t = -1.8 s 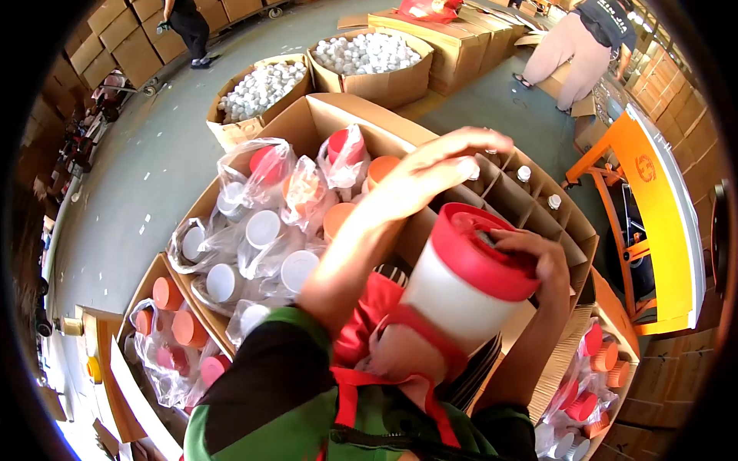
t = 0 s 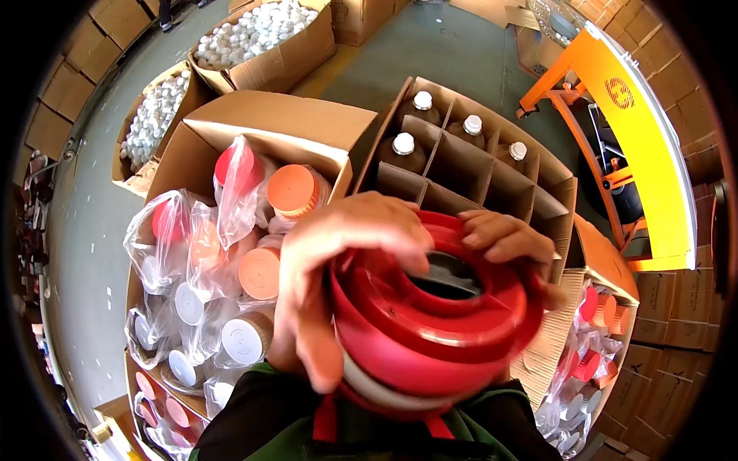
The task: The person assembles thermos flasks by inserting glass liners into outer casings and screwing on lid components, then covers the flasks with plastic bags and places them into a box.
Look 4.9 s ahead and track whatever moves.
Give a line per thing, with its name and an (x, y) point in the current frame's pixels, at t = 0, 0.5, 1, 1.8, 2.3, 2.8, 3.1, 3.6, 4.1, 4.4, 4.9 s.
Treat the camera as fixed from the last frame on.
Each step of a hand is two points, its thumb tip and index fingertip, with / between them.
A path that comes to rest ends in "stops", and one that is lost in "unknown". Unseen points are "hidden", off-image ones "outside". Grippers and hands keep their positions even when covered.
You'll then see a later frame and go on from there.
white thermos casing with red handle: (392, 394) outside outside outside outside outside outside (428, 440) (460, 421) (493, 432) (495, 431)
red screw-on thermos base: (436, 309) (389, 144) (316, 127) (188, 126) (272, 185) (445, 150) (458, 226) (447, 162) (408, 127) stops
silvered glass liner: (402, 156) (396, 149) (394, 147) outside outside outside outside outside (411, 436) (467, 442) (475, 446)
left hand: (304, 395)/(416, 250) (339, 145)/(345, 128) (326, 144)/(347, 131) outside (252, 428)/(330, 364) (352, 409)/(381, 298) outside (379, 305)/(398, 267) outside/(409, 445) outside outside
right hand: (566, 319)/(490, 256) (428, 131)/(420, 121) (399, 145)/(409, 121) outside/(614, 399) outside/(450, 439) (575, 316)/(521, 279) outside/(525, 423) outside/(483, 426) (530, 436)/(536, 394) (522, 438)/(525, 398) (521, 433)/(524, 393)

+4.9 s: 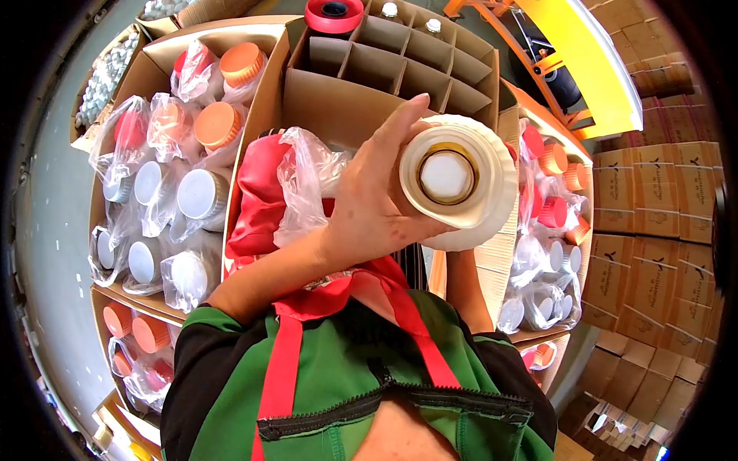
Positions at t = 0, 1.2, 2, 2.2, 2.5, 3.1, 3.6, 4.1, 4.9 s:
white thermos casing with red handle: (467, 184) (458, 182) (443, 179) (430, 174) (435, 161) (389, 153) (382, 159) stops
red screw-on thermos base: (333, 15) (333, 15) (333, 15) (333, 15) (333, 15) (333, 15) (360, 34) (384, 29) (384, 29)
silvered glass liner: (446, 176) (426, 172) (402, 154) (373, 157) (381, 137) (396, 97) (390, 101) stops
clear plastic bag: (307, 184) (307, 184) (307, 184) (307, 184) (296, 187) (279, 202) stops
left hand: (461, 216)/(435, 110) (419, 200)/(433, 133) (422, 190)/(408, 118) (395, 192)/(371, 105) (313, 223)/(320, 164) (323, 18)/(325, 30) (348, 6)/(335, 2) (372, 18)/outside (374, 25)/outside
right hand: (495, 172)/(476, 135) (501, 181)/(483, 147) (513, 171)/(498, 146) (514, 169)/(500, 151) (523, 89)/(509, 73) (423, 23)/(401, 20) (363, 35)/outside (394, 4)/(382, 5) (381, 20)/(374, 18)

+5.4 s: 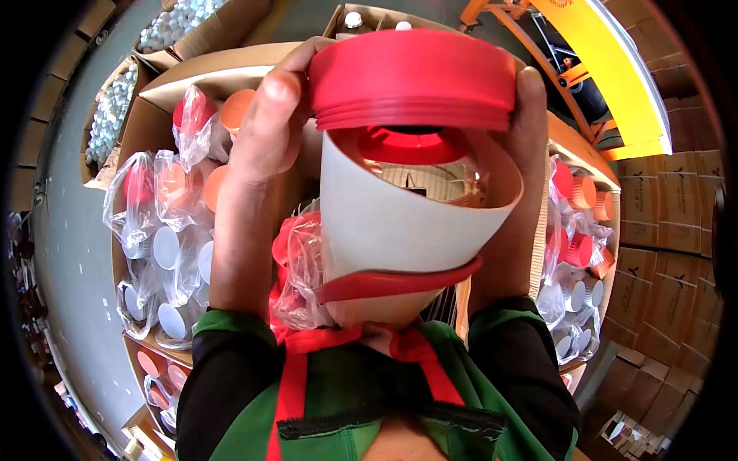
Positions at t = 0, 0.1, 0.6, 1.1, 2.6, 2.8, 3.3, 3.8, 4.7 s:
white thermos casing with red handle: (404, 236) (404, 236) (393, 249) (386, 248) (392, 264) (374, 282) (383, 249) (407, 284) (410, 261)
red screw-on thermos base: (412, 83) (425, 111) (442, 169) (410, 151) (409, 132) (395, 147) (416, 137) (468, 168) (455, 149)
clear plastic bag: (302, 271) (302, 271) (302, 271) (302, 271) (302, 271) (302, 271) (302, 271) (306, 261) (278, 62)
left hand: (308, 88)/(357, 44) (374, 107)/(379, 52) (392, 202)/(390, 121) (363, 145)/(369, 116) (384, 140)/(354, 83) (278, 108)/(291, 51) (381, 185)/(364, 131) (307, 276)/(290, 265) (347, 29)/(350, 10)
right hand: (545, 60)/(474, 48) (553, 101)/(472, 64) (557, 238)/(488, 144) (521, 123)/(450, 132) (489, 85)/(448, 112) (630, 214)/(569, 144) (492, 53)/(417, 52) (600, 184)/(526, 168) outside/(401, 14)

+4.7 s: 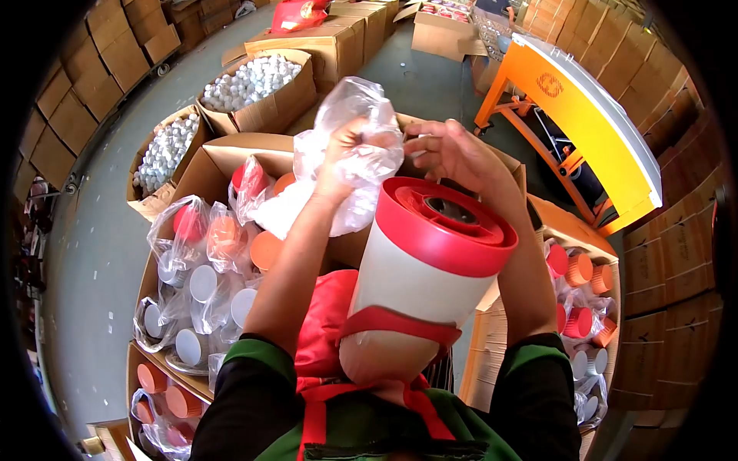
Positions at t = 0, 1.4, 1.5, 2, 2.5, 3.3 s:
white thermos casing with red handle: (413, 302) (387, 304) (358, 292) (309, 238) (177, 183) (185, 182)
red screw-on thermos base: (445, 225) (399, 220) (352, 207) hidden hidden hidden
clear plastic bag: (340, 159) (386, 246) (366, 254) (299, 248) (174, 184) (182, 180)
left hand: (383, 143)/(385, 130) (313, 340)/(316, 294) (347, 326)/(335, 277) (338, 302)/(310, 256) (186, 215)/(176, 207) (273, 268)/(275, 241)
right hand: (440, 118)/(415, 135) (427, 329)/(460, 254) (404, 338)/(428, 276) (347, 217)/(330, 195) (359, 354)/(364, 347) (347, 282)/(351, 285)

